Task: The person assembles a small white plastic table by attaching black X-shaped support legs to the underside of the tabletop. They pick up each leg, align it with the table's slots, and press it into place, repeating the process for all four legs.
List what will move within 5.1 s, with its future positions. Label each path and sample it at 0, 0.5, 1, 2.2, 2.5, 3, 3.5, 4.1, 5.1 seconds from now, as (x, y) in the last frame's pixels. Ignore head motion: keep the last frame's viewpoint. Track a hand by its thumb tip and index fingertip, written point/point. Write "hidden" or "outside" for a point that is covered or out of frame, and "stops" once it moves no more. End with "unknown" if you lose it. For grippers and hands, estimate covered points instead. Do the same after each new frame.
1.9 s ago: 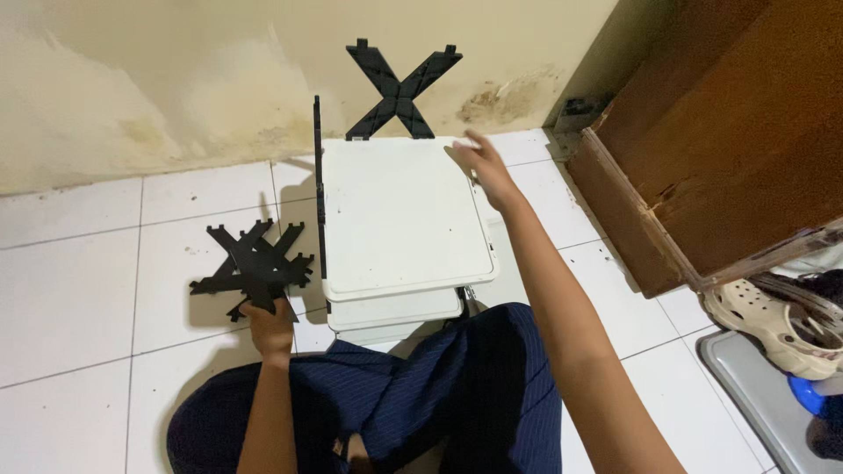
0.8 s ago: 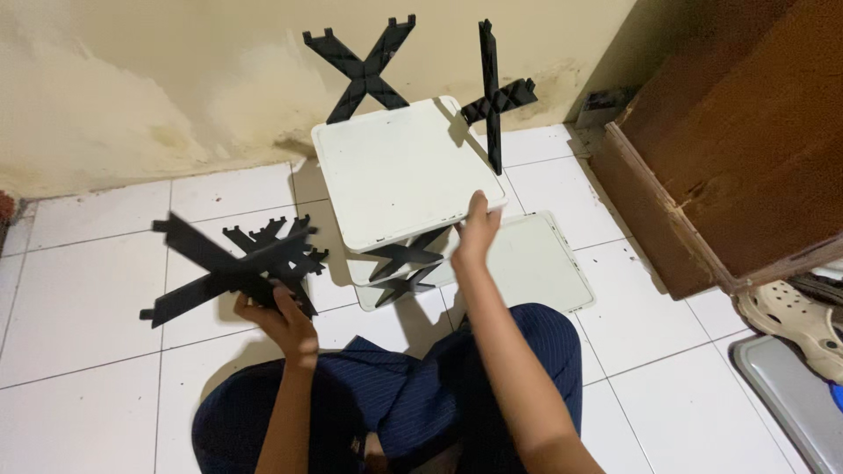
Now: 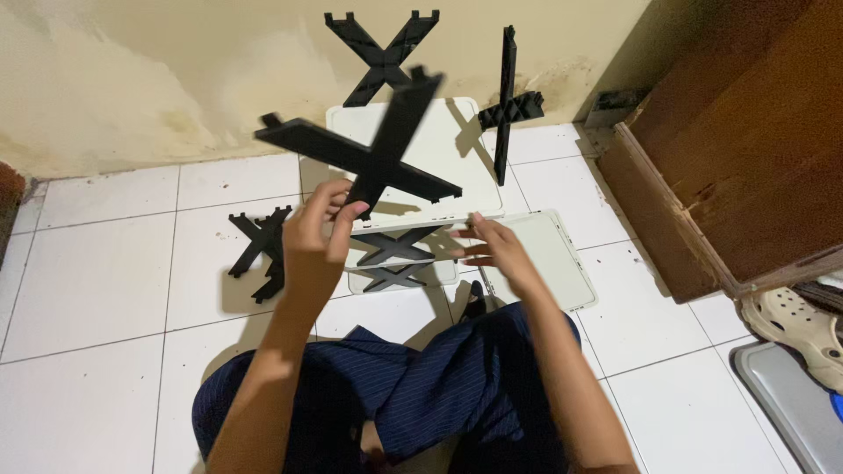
white tiered rack with black X supports: (412, 184) (412, 184) (412, 184) (407, 166) (407, 165) (406, 172) (405, 175) (407, 177) (403, 168)
black X-shaped support leg: (378, 165) (430, 174) (190, 255) (334, 246) (326, 249) (330, 258) (334, 251) (347, 231) (351, 265)
left hand: (356, 203)/(356, 192) (396, 208)/(392, 191) (209, 261)/(235, 268) (350, 225)/(365, 213) (353, 223)/(371, 204) (350, 229)/(366, 238) (341, 228)/(360, 247) (344, 233)/(362, 221) (358, 242)/(350, 227)
right hand: (479, 213)/(466, 219) (467, 232)/(470, 185) (417, 247)/(407, 215) (403, 194)/(394, 176) (396, 189)/(387, 172) (400, 215)/(383, 200) (398, 223)/(383, 207) (404, 223)/(393, 212) (459, 203)/(454, 186)

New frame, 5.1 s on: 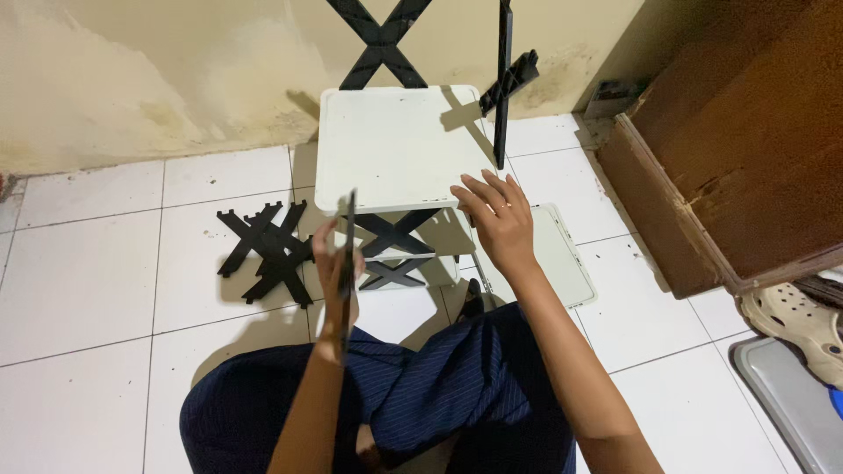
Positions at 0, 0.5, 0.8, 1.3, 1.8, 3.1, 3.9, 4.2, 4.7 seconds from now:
black X-shaped support leg: (346, 270) (427, 281) (427, 259) (435, 252) (438, 256) (432, 265) (420, 256) (408, 255) (426, 260)
left hand: (354, 246)/(345, 229) (426, 225)/(408, 198) (416, 203)/(421, 199) (414, 200)/(416, 199) (425, 207)/(419, 201) (407, 214)/(410, 240) (403, 213)/(409, 248) (379, 213)/(400, 249) (397, 221)/(413, 251)
right hand: (461, 206)/(456, 188) (453, 204)/(451, 187) (462, 200)/(464, 193) (459, 199)/(462, 190) (461, 198)/(458, 187) (458, 218)/(458, 209) (451, 229)/(451, 214) (454, 228)/(451, 215) (468, 228)/(461, 215)

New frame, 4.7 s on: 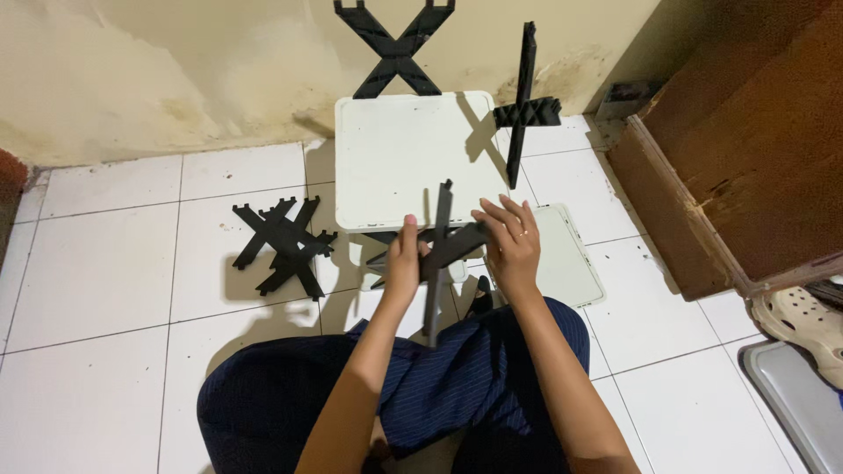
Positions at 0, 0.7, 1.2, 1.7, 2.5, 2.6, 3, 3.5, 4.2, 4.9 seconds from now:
black X-shaped support leg: (437, 257) (456, 263) (468, 255) (543, 268) (458, 194) (448, 196) (416, 183) (414, 166) (419, 179) (419, 184)
left hand: (409, 217)/(424, 249) (439, 285)/(434, 270) (418, 313)/(419, 302) (445, 318)/(446, 295) (407, 237)/(398, 196) (412, 230)/(407, 201) (386, 215)/(385, 199) (388, 205)/(388, 192) (385, 216)/(385, 200) (384, 214)/(386, 203)
right hand: (479, 226)/(473, 213) (483, 312)/(474, 290) (498, 297)/(489, 274) (517, 284)/(509, 277) (466, 208)/(484, 179) (455, 211)/(469, 178) (469, 200)/(485, 163) (450, 204)/(446, 185) (456, 216)/(451, 201) (453, 215)/(460, 211)

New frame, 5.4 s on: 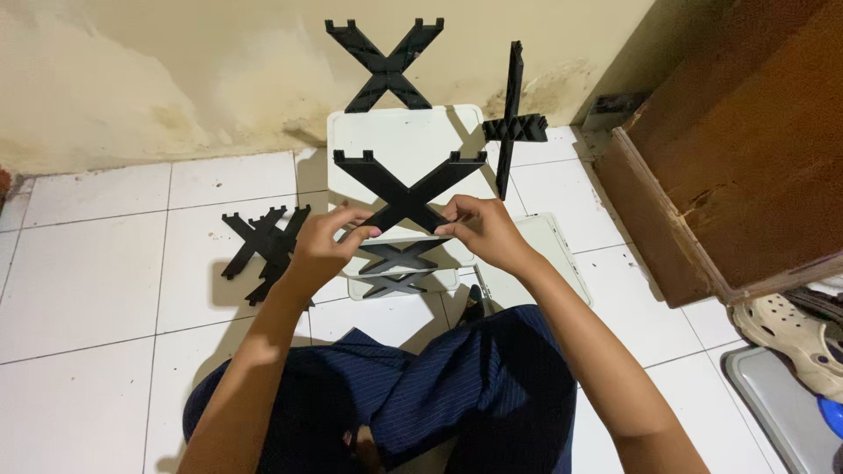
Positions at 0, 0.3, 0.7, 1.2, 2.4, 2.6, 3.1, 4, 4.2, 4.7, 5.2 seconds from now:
white plastic shelf panel: (528, 270) (528, 270) (528, 270) (528, 270) (528, 270) (538, 272) (539, 267) (666, 148) (728, 122) (781, 78) (809, 79)
right hand: (439, 229)/(450, 225) (439, 229)/(452, 225) (438, 227)/(453, 224) (444, 226)/(446, 220) (579, 315)/(574, 325) (577, 304)/(567, 317) (560, 291)/(548, 303) (674, 225)/(677, 216) (739, 211)/(730, 207) (750, 220)/(796, 191) (782, 229)/(836, 198)

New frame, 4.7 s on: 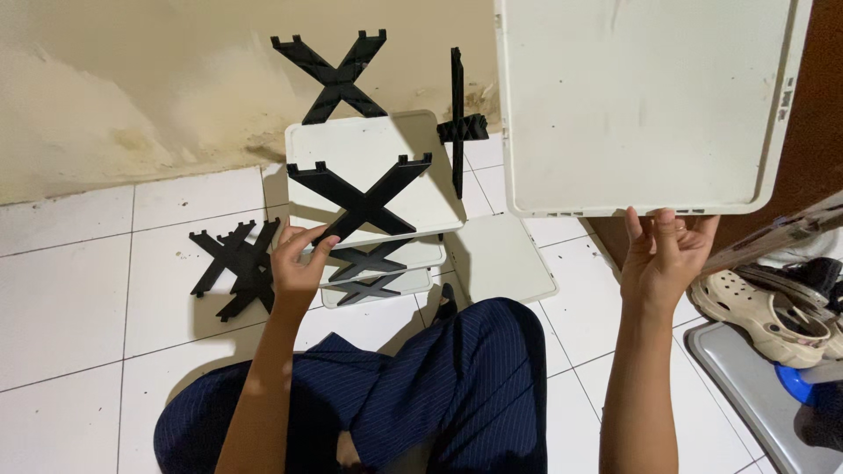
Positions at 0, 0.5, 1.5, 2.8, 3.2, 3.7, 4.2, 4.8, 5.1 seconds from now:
white plastic shelf panel: (645, 79) (669, 79) (560, 110) (369, 72) (362, 83) stops
left hand: (337, 240)/(330, 227) (337, 237)/(328, 224) (332, 232)/(326, 219) (244, 132)/(278, 175) (264, 130)/(283, 136) (253, 127)/(286, 138) (263, 126)/(291, 137) (260, 131)/(287, 143) (266, 136)/(293, 141)
right hand: (666, 206)/(704, 179) (690, 212)/(734, 183) (662, 210)/(667, 180) (480, 140)/(502, 89) (477, 121)/(471, 108) (486, 115)/(493, 94) (491, 116)/(499, 94) (487, 122)/(494, 99) (487, 122)/(493, 98)

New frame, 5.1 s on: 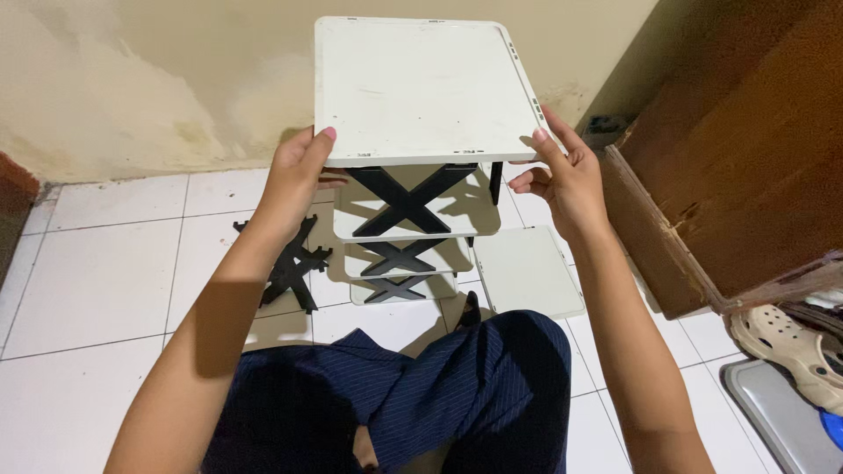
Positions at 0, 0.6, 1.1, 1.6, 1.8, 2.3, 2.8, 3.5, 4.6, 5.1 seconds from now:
left hand: (330, 131)/(351, 138) (327, 129)/(346, 135) (352, 156)/(349, 120) (348, 154)/(354, 154) (344, 153)/(354, 150) (357, 179)/(352, 139) (353, 179)/(351, 148) (354, 172)/(349, 132) (359, 180)/(354, 156) (358, 181)/(356, 156)
right hand: (536, 131)/(542, 109) (477, 176)/(465, 149) (478, 167)/(469, 145) (482, 165)/(475, 145) (483, 161)/(475, 143) (483, 162)/(476, 144) (481, 165)/(476, 144) (480, 162)/(475, 143) (481, 171)/(480, 151) (483, 173)/(485, 155)

